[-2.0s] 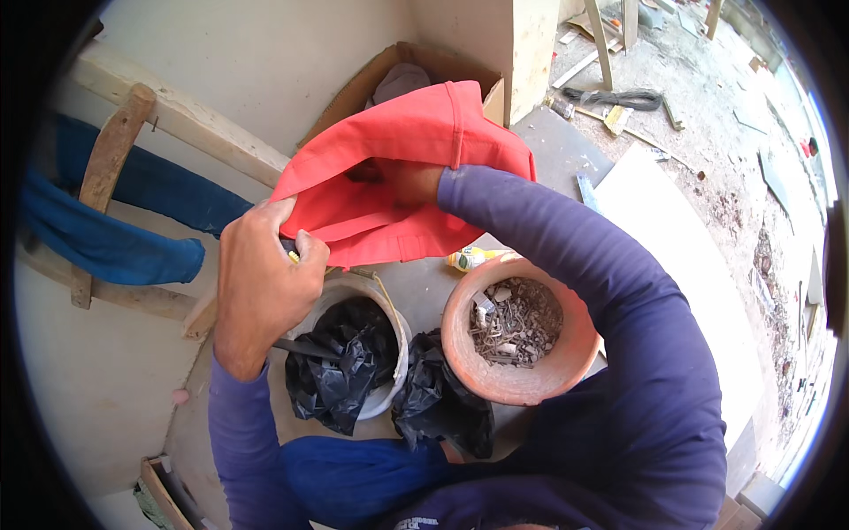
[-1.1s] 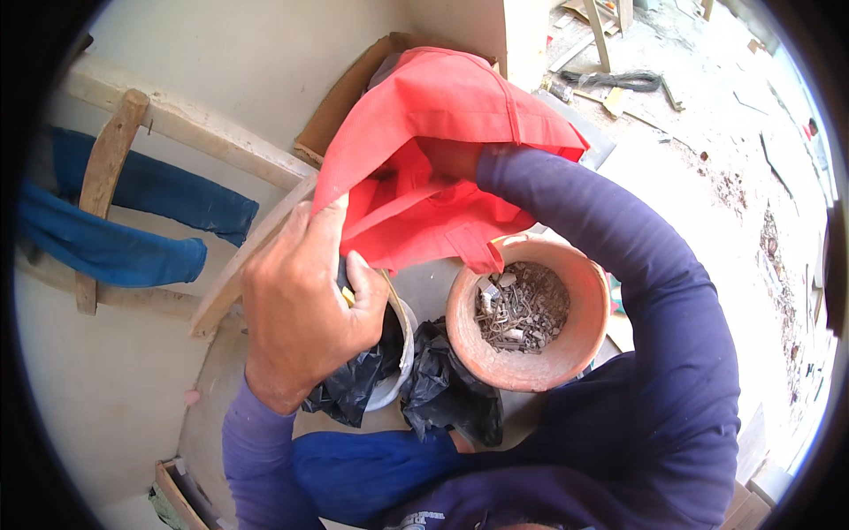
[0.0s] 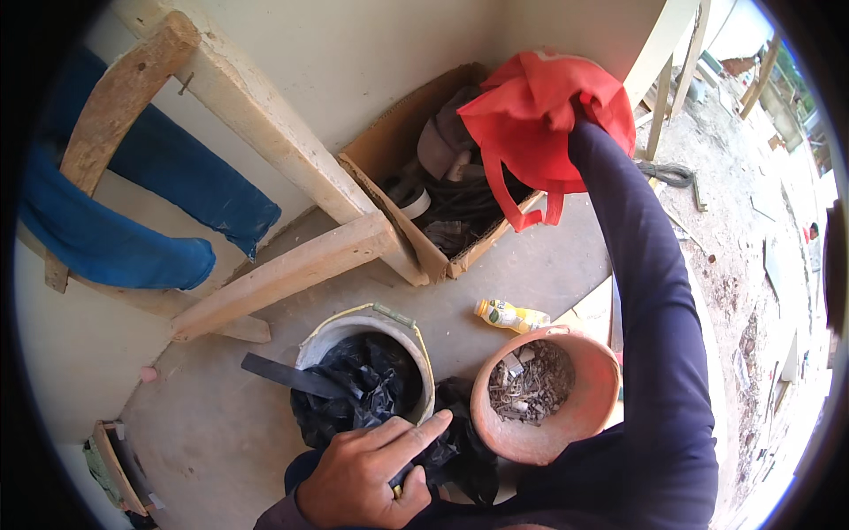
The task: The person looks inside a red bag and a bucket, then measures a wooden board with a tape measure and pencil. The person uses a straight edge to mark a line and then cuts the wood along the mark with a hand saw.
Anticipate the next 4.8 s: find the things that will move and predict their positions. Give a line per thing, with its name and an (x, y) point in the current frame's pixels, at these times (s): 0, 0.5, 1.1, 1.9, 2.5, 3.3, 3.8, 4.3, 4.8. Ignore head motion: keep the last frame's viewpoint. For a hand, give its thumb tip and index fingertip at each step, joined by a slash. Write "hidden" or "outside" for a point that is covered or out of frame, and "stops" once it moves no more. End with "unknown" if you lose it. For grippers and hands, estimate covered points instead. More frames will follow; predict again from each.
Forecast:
red fabric tote bag: (547, 122) (565, 144) (465, 161) (569, 124) (484, 156) (467, 171) stops
black and yellow tape measure: (398, 488) (388, 467) (394, 443) hidden hidden (268, 450) (282, 439) (282, 448) (283, 457)
grey cap: (446, 135) (446, 135) (472, 100) (501, 62) (473, 75) (437, 95) stops
left hand: (421, 474)/(450, 412) (407, 458)/(436, 412) (406, 438)/(437, 394) (408, 438)/(431, 393) (406, 459)/(423, 419) (271, 416)/(272, 428) (291, 407)/(281, 403) (282, 421)/(272, 403) (305, 430)/(303, 411)
right hand: (531, 103)/(523, 78) (553, 146)/(551, 130) (453, 161)/(449, 148) (521, 152)/(521, 144) (481, 180)/(480, 175) (614, 335)/(627, 319) (503, 378)/(510, 375) (493, 390)/(501, 380) (518, 390)/(512, 387)

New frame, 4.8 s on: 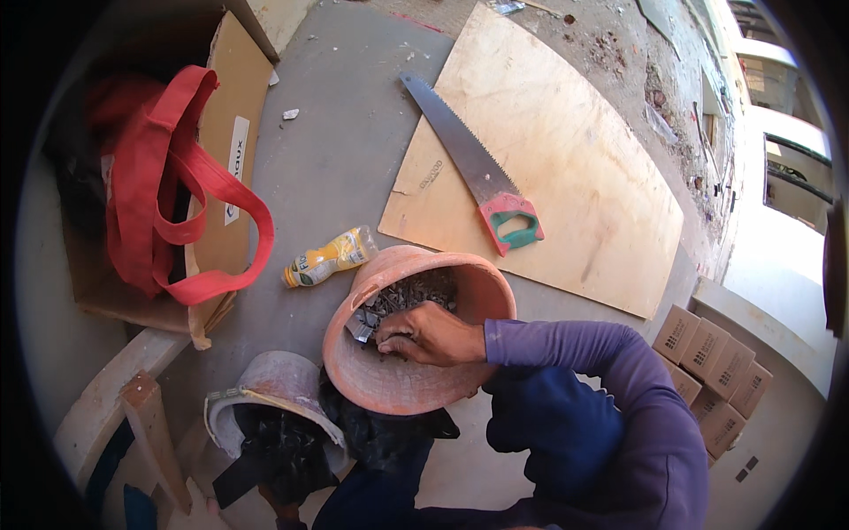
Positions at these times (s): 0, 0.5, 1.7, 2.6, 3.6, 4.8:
black and yellow tape measure: (308, 490) (315, 493) hidden hidden hidden (519, 122)
left hand: (293, 469)/(278, 457) (289, 476)/(289, 488) (679, 518)/(671, 514) (776, 409)/(766, 424) (775, 405)/(766, 407) (524, 88)/(520, 101)
right hand: (390, 345)/(383, 342) (455, 319)/(447, 316) (658, 419)/(656, 413) (778, 357)/(772, 343) (797, 374)/(792, 374) (523, 25)/(517, 32)

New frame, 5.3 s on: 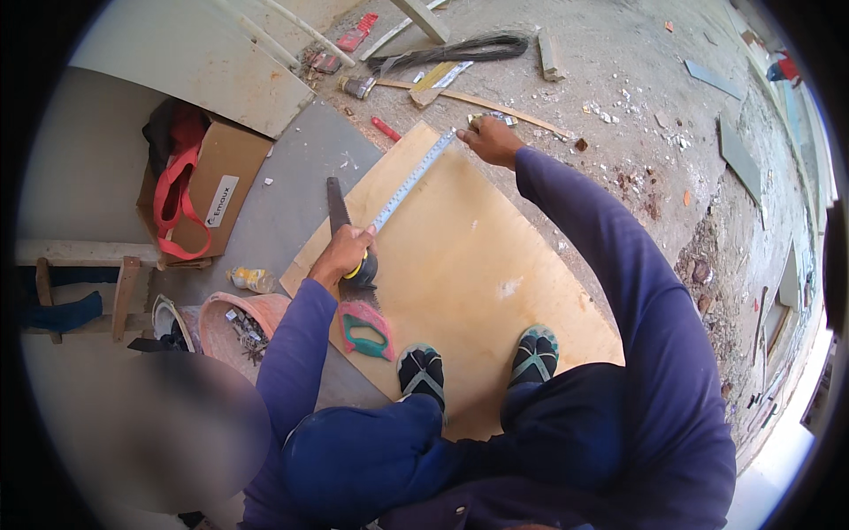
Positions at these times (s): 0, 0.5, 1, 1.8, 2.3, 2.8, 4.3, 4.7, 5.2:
black and yellow tape measure: (359, 268) (348, 254) (336, 244) (343, 247) (342, 246) stops
thin marking nail: hidden hidden (452, 126) (439, 113) (408, 144) (390, 146) stops
left hand: (374, 226)/(371, 253) (357, 215)/(353, 239) (343, 206)/(335, 226) (353, 209)/(340, 226) (349, 209)/(336, 226) (351, 210)/(337, 224) (353, 214)/(338, 228) stops
right hand: (456, 137)/(471, 143) (475, 142)/(484, 145) (448, 132)/(448, 126) (440, 118)/(437, 115) (401, 134)/(399, 135) (391, 148)/(391, 147) stops

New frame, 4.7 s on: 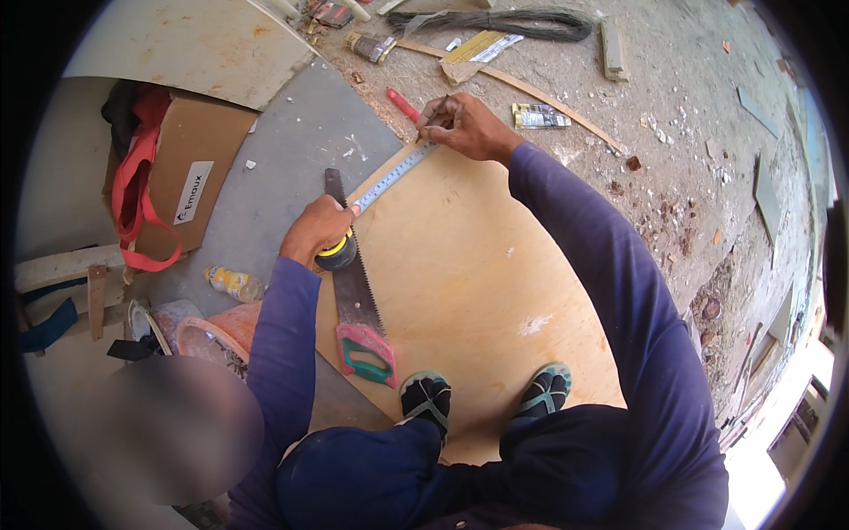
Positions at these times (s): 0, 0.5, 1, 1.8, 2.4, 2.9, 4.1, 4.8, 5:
black and yellow tape measure: (336, 250) (339, 251) (339, 251) (406, 297) (408, 296) (405, 296) (401, 280) (507, 170) (441, 153)
thin marking nail: (422, 132) (423, 136) (423, 137) (433, 137) (430, 139) (434, 140) (578, 118) (557, 468) (557, 466)
left hand: (357, 208)/(335, 227) (359, 207)/(336, 226) (359, 209)/(337, 226) (431, 256)/(407, 274) (433, 254)/(409, 270) (431, 254)/(408, 267) (428, 244)/(406, 246) (546, 141)/(534, 155) (479, 116)/(465, 134)
right hand: (426, 134)/(424, 129) (426, 137)/(425, 133) (424, 137)/(423, 134) (436, 144)/(434, 141) (433, 146)/(431, 143) (437, 146)/(434, 144) (566, 114)/(571, 124) (526, 498)/(543, 499) (541, 474)/(538, 485)

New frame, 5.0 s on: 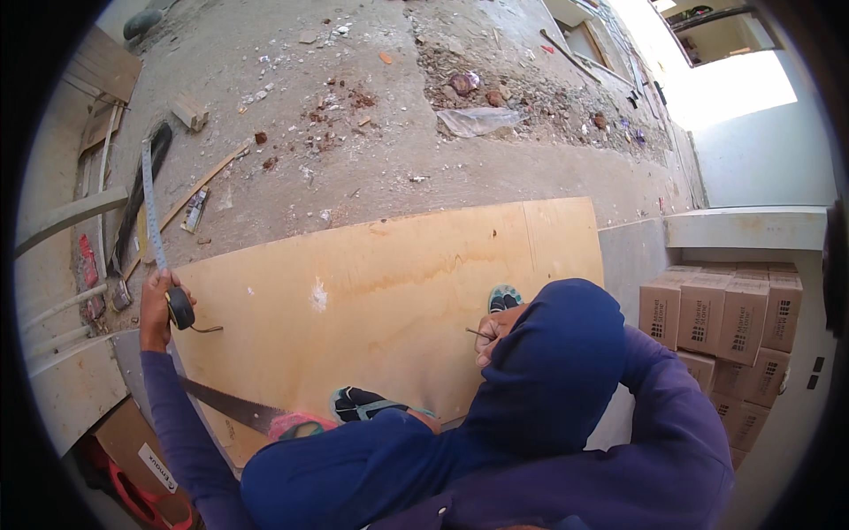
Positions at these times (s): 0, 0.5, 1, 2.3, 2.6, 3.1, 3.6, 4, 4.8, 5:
black and yellow tape measure: (179, 307) (424, 266) (569, 291) (598, 283) (601, 283) (586, 282) (583, 280) (584, 278) (593, 282) (592, 282)
thin marking nail: (478, 333) (498, 254) (572, 237) (585, 245) (588, 246) (586, 252) (595, 255) (602, 253) (586, 237) (585, 236)
left hand: (164, 269)/(173, 284) (440, 224)/(431, 249) (566, 262)/(567, 276) (567, 245)/(580, 217) (565, 236)/(582, 213) (570, 244)/(581, 224) (581, 250)/(578, 219) (582, 254)/(577, 215) (576, 240)/(576, 213) unknown
right hand: (472, 355)/(494, 359) (491, 250)/(478, 262) (566, 237)/(563, 251) (579, 245)/(582, 264) (581, 247)/(585, 266) (579, 256)/(580, 267) (580, 257)/(587, 268) (595, 248)/(591, 256) (584, 233)/(583, 232) (583, 233)/(581, 232)

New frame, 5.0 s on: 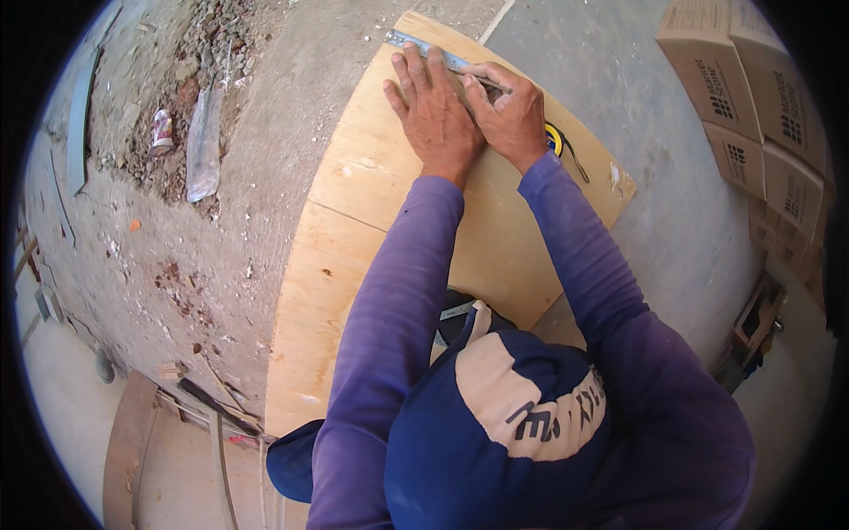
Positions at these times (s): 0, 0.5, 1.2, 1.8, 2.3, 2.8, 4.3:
black and yellow tape measure: (556, 140) (554, 139) (550, 139) (550, 142) (549, 141) (535, 141) (416, 347)
thin marking nail: (479, 78) (478, 79) (481, 82) (489, 81) (479, 84) (570, 99) hidden
right hand: (469, 81)/(467, 75) (467, 80)/(465, 75) (465, 81)/(465, 75) (471, 80)/(467, 74) (464, 82)/(464, 75) (556, 94)/(546, 102) (373, 358)/(385, 342)

